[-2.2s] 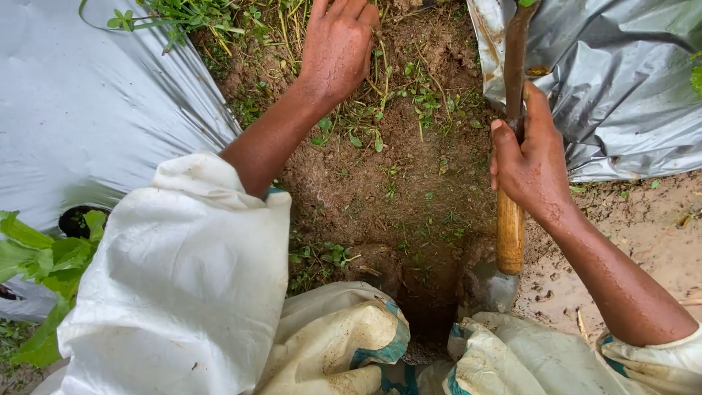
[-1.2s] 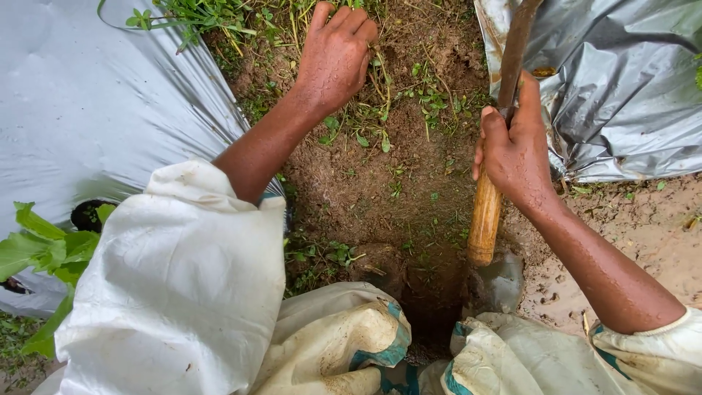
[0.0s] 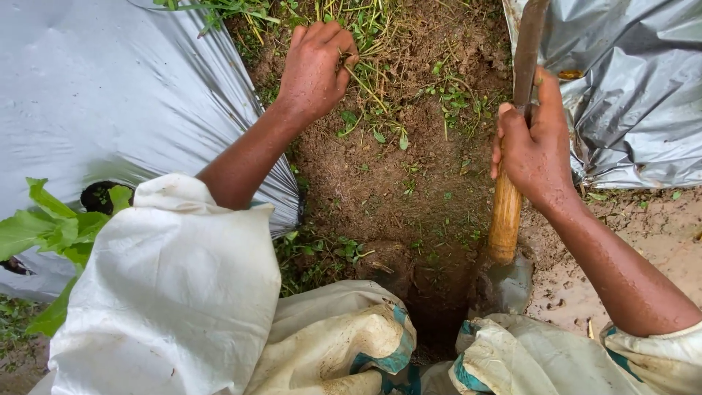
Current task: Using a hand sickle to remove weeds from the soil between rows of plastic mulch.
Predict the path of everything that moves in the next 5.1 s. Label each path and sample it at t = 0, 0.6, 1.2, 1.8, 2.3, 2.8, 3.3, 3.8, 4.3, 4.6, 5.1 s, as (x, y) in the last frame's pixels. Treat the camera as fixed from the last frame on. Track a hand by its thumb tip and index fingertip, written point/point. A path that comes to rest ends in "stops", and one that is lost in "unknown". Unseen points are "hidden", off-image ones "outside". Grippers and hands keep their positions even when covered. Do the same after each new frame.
hand sickle with wooden handle: (522, 101) (488, 111) (527, 72) (478, 110) (468, 143) (488, 124) (488, 140) (483, 157) (503, 129) (493, 153) (464, 183)
clump of loose weeds: (364, 75) (391, 83) (391, 82) (390, 86) (387, 82) (386, 88) (392, 94) (392, 101) (389, 110) (386, 117) (387, 128)
left hand: (346, 63)/(351, 56) (410, 52)/(430, 1) (398, 59)/(387, 28) (393, 68)/(381, 41) (385, 81)/(377, 57) (382, 91)/(373, 62) (399, 104)/(403, 53) (399, 110)/(397, 66) (395, 121)/(395, 81) (392, 125)/(391, 92) (394, 151)/(406, 96)
right hand: (507, 106)/(516, 69) (476, 121)/(474, 86) (513, 69)/(536, 24) (467, 115)/(471, 93) (456, 151)/(458, 129) (478, 128)/(481, 99) (476, 150)/(481, 118) (475, 165)/(475, 144) (489, 131)/(499, 111) (482, 162)/(486, 135) (456, 193)/(458, 174)

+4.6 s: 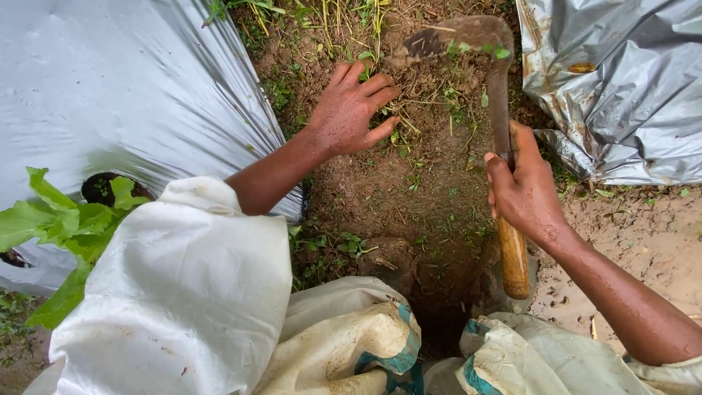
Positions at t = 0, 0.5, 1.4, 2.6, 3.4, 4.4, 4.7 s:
hand sickle with wooden handle: (502, 148) (471, 179) (621, 111) (611, 120) (566, 143) (594, 129) (617, 122)
clump of loose weeds: (397, 110) (400, 121) (442, 112) stops
left hand: (399, 119)/(398, 87) (400, 146)/(414, 90) (469, 95)/(433, 40) (432, 81)/(422, 77) (415, 75)/(408, 74) (388, 97)/(355, 100) (427, 68)/(393, 48)
right hand: (491, 157)/(495, 130) (463, 189)/(465, 170) (598, 115)/(625, 71) (590, 126)/(616, 84) (555, 156)/(558, 118) (575, 133)/(589, 100) (594, 128)/(618, 88)

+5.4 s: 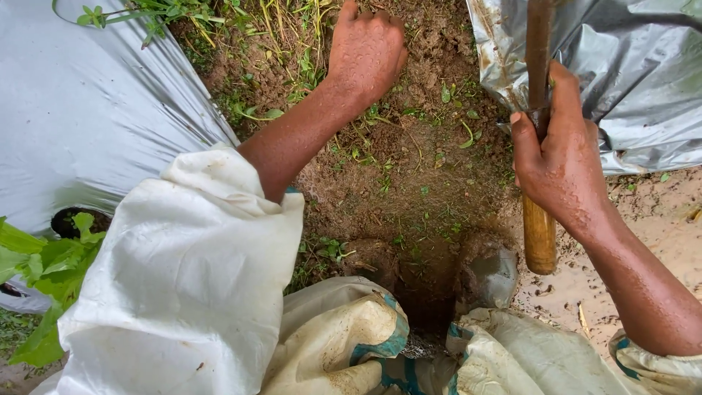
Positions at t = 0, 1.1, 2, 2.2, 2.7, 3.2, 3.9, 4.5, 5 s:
hand sickle with wooden handle: (537, 108) (550, 120) (532, 149) (562, 140) (544, 146) (553, 142) (549, 149) (533, 136) (361, 35)
left hand: (398, 48)/(386, 48) (370, 62)/(378, 71) (381, 69)/(384, 71) (394, 86)/(377, 85) (382, 88)/(369, 79) (381, 91)/(370, 97) (370, 105)/(344, 111) (338, 102)/(340, 72) (345, 111)/(343, 76)
right hand: (519, 116)/(537, 71) (530, 131)/(551, 79) (521, 166)/(522, 119) (543, 150)/(561, 101) (530, 163)/(539, 120) (535, 154)/(550, 114) (533, 159)/(547, 116) (517, 153)/(528, 97) (357, 50)/outside

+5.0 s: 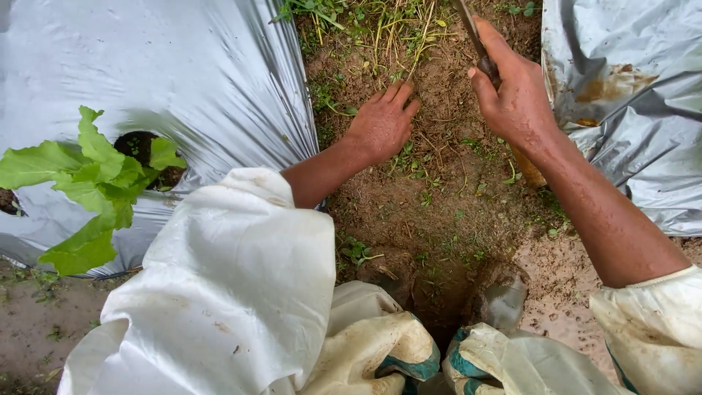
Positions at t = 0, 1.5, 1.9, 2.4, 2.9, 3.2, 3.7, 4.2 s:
hand sickle with wooden handle: (484, 60) (547, 70) (559, 124) (551, 186) (557, 179) (551, 114) (514, 162) (518, 172)
clump of loose weeds: (408, 148) (408, 148) (408, 148) (433, 133) (433, 139) (433, 133) (437, 131) (438, 136)
left hand: (411, 128)/(418, 100) (426, 127)/(431, 87) (420, 126)/(424, 91) (435, 136)/(456, 79) (431, 150)/(436, 114) (429, 153)/(431, 120) (438, 150)/(456, 105) (439, 161)/(444, 119)
right hand: (474, 71)/(480, 17) (533, 78)/(559, 23) (546, 133)/(574, 83) (539, 198)/(553, 153) (546, 188)/(566, 147) (538, 120)/(566, 75) (506, 172)/(519, 133) (510, 181)/(523, 141)

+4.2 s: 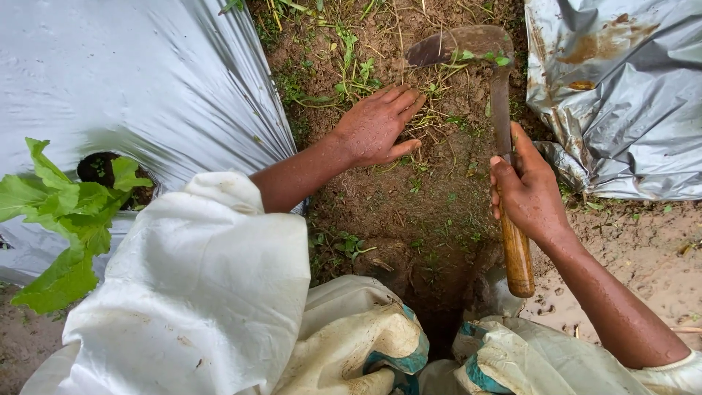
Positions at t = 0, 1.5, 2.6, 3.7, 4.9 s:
hand sickle with wooden handle: (503, 150) (534, 163) (532, 183) (585, 160) (558, 147)
clump of loose weeds: (419, 116) (416, 116) (416, 123) (411, 124) (395, 94)
left hand: (422, 144)/(423, 97) (418, 157)/(424, 115) (410, 161)/(431, 123) (407, 171)/(426, 125) (395, 113)/(404, 66)
right hand: (496, 161)/(507, 115) (523, 173)/(534, 126) (527, 198)/(528, 155) (572, 170)/(578, 126) (548, 160)/(557, 111)

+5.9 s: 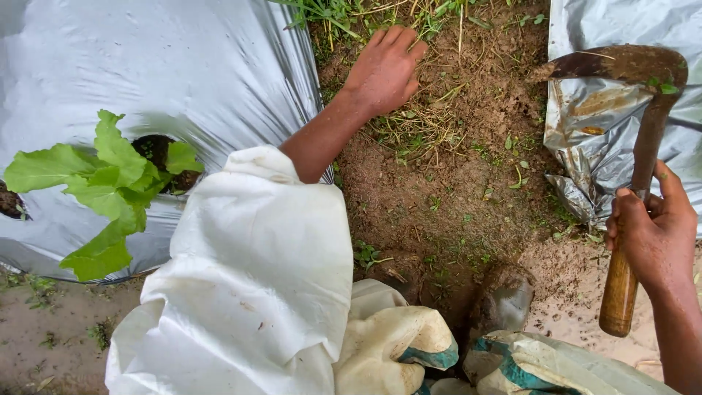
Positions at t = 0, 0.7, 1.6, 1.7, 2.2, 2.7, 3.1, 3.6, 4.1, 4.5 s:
hand sickle with wooden handle: (641, 183) hidden (504, 75) (532, 50) (537, 40) (546, 39) (541, 44) (530, 55) (498, 86) (506, 76)
left hand: (414, 80)/(421, 46) (375, 60)/(372, 43) (358, 88)/(363, 70) (360, 86)/(363, 66) (361, 78)/(360, 63) (366, 82)/(370, 77) (367, 85)/(372, 82) (378, 83)/(373, 82) (378, 87)/(374, 87) (377, 88)/(379, 83)
right hand: (622, 192)/(634, 159) (676, 66)/(668, 75) (493, 86)/(502, 85) (517, 59)/(525, 44) (521, 50)/(530, 36) (530, 47)/(538, 35) (524, 58)/(536, 50) (511, 65)/(520, 59) (484, 96)/(498, 90) (491, 86)/(503, 80)

